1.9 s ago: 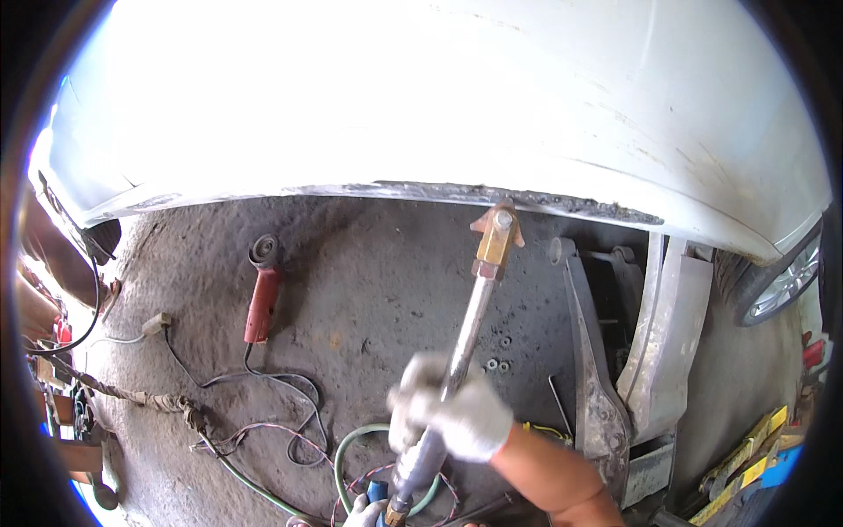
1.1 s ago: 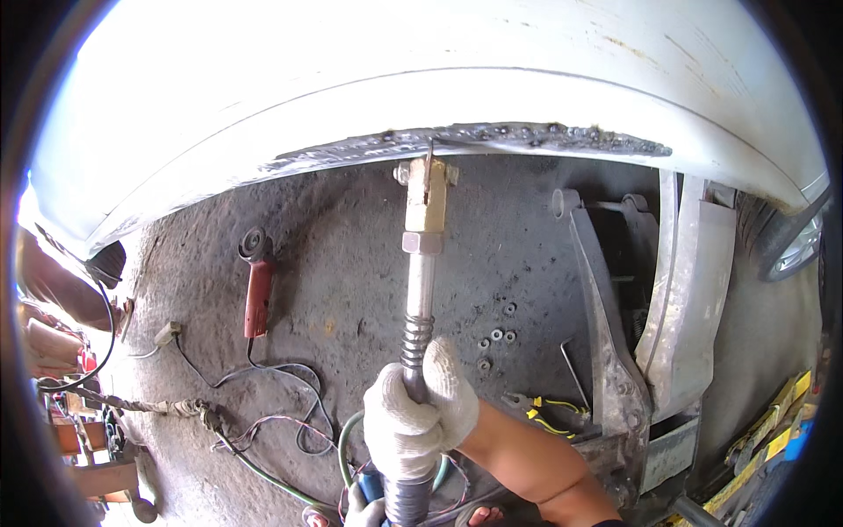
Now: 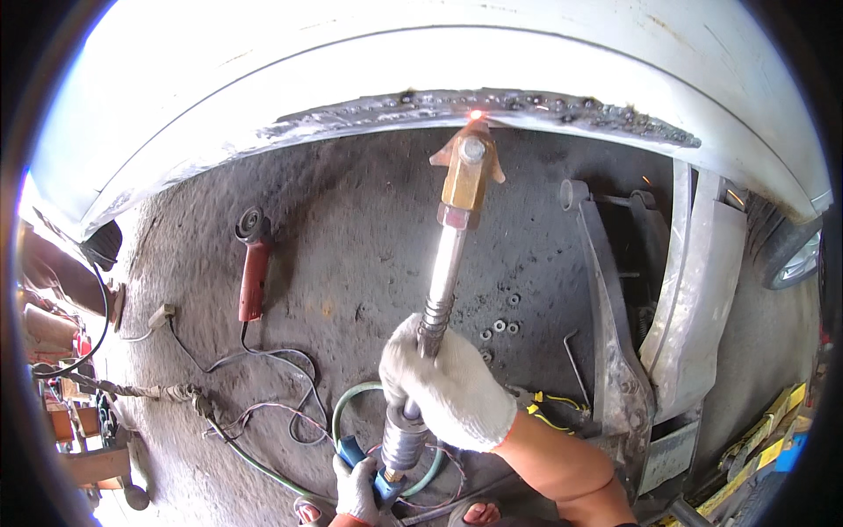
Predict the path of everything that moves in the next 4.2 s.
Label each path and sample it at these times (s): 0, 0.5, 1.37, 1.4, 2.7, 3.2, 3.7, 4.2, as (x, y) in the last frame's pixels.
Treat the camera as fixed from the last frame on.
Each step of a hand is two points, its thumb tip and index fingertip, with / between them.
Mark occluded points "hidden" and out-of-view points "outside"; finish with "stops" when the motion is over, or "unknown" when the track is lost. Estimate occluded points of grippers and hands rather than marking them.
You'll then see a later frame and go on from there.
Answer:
slide-hammer dent puller with blue grip: (437, 314) (441, 354) (436, 326) (436, 327) (380, 372) (236, 491) (177, 515) outside
yellow and black pliers: (543, 404) (543, 404) (543, 404) (543, 404) (543, 404) (551, 402) (493, 405) hidden
left hand: (366, 459)/(359, 452) (363, 460)/(352, 449) (369, 463)/(356, 452) (369, 463)/(356, 453) (338, 477)/(304, 439) (243, 471)/(257, 510) outside outside
right hand: (382, 354)/(395, 375) (367, 427)/(381, 427) (366, 415)/(379, 414) (365, 414)/(378, 414) (354, 443)/(366, 434) (536, 415)/(544, 403) (499, 418)/(507, 420) unknown

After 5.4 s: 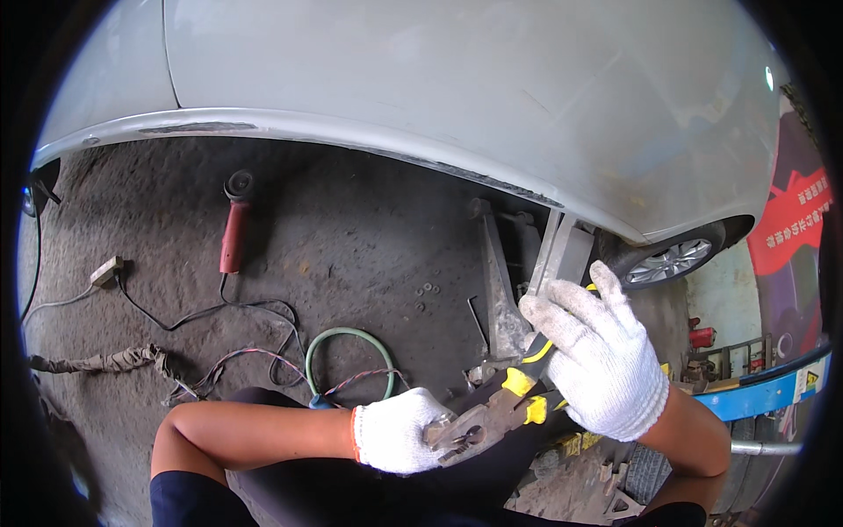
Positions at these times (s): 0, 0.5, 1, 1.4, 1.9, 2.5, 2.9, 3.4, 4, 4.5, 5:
slide-hammer dent puller with blue grip: (415, 432) (415, 436) (419, 440) (423, 449) (424, 409) (431, 324) (410, 300) (418, 274) (419, 271) (418, 272) (422, 267)
yellow and black pliers: (526, 397) (523, 401) (527, 404) (537, 419) (481, 270) (462, 326) stops
left hand: (453, 454)/(438, 448) (450, 461)/(437, 455) (458, 464)/(447, 461) (467, 471)/(452, 464) (480, 407)/(462, 413) (339, 392)/(320, 392) (337, 398)/(328, 400) (363, 383)/(349, 386) (369, 384)/(354, 389) stops
right hand: (557, 367)/(567, 359) (552, 379)/(561, 368) (566, 386)/(576, 377) (567, 414)/(555, 388) (503, 301)/(505, 280) (464, 313)/(444, 334) (442, 283)/(428, 306) (431, 263)/(426, 277) (432, 262)/(426, 276) (429, 264)/(425, 281) (435, 260)/(429, 274)

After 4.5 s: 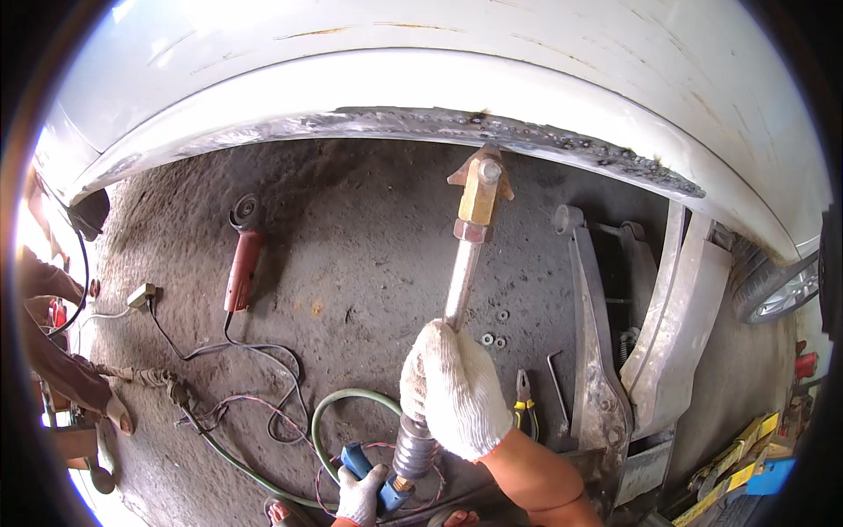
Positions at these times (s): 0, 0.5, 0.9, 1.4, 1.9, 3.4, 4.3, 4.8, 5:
slide-hammer dent puller with blue grip: (452, 327) (458, 318) (485, 332) (462, 338) (445, 339) (410, 348) (417, 338) (430, 341) (427, 342)
left hand: (381, 465)/(366, 464) (385, 462)/(370, 462) (395, 463)/(367, 467) (380, 459)/(370, 460) (378, 465)/(370, 463) (332, 456)/(309, 451) (346, 469)/(342, 474) stops
right hand: (426, 330)/(418, 359) (438, 322)/(427, 349) (477, 311)/(468, 362) (394, 399)/(401, 402) (382, 438)/(380, 431) (278, 369)/(364, 449) (398, 311)/(398, 367) (395, 332)/(413, 364) (391, 337)/(410, 368)

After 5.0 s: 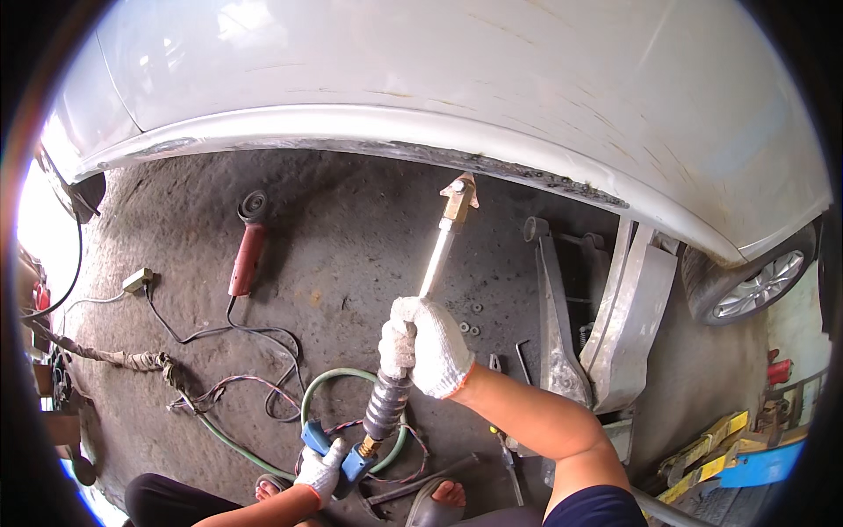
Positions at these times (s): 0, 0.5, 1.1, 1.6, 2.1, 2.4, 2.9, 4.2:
slide-hammer dent puller with blue grip: (416, 320) (415, 312) (400, 320) (402, 325) (396, 321) (393, 318) (391, 320) (420, 319)
left hand: (339, 443)/(334, 444) (333, 440)/(321, 451) (324, 435)/(314, 449) (322, 436)/(307, 449) (322, 434)/(312, 447) (319, 434)/(307, 448) (315, 432)/(310, 445) (336, 441)/(332, 437)
right hand: (397, 304)/(411, 327) (394, 302)/(406, 323) (353, 357)/(365, 364) (352, 372)/(366, 375) (345, 362)/(360, 364) (343, 358)/(358, 360) (343, 353)/(353, 354) (393, 311)/(390, 317)

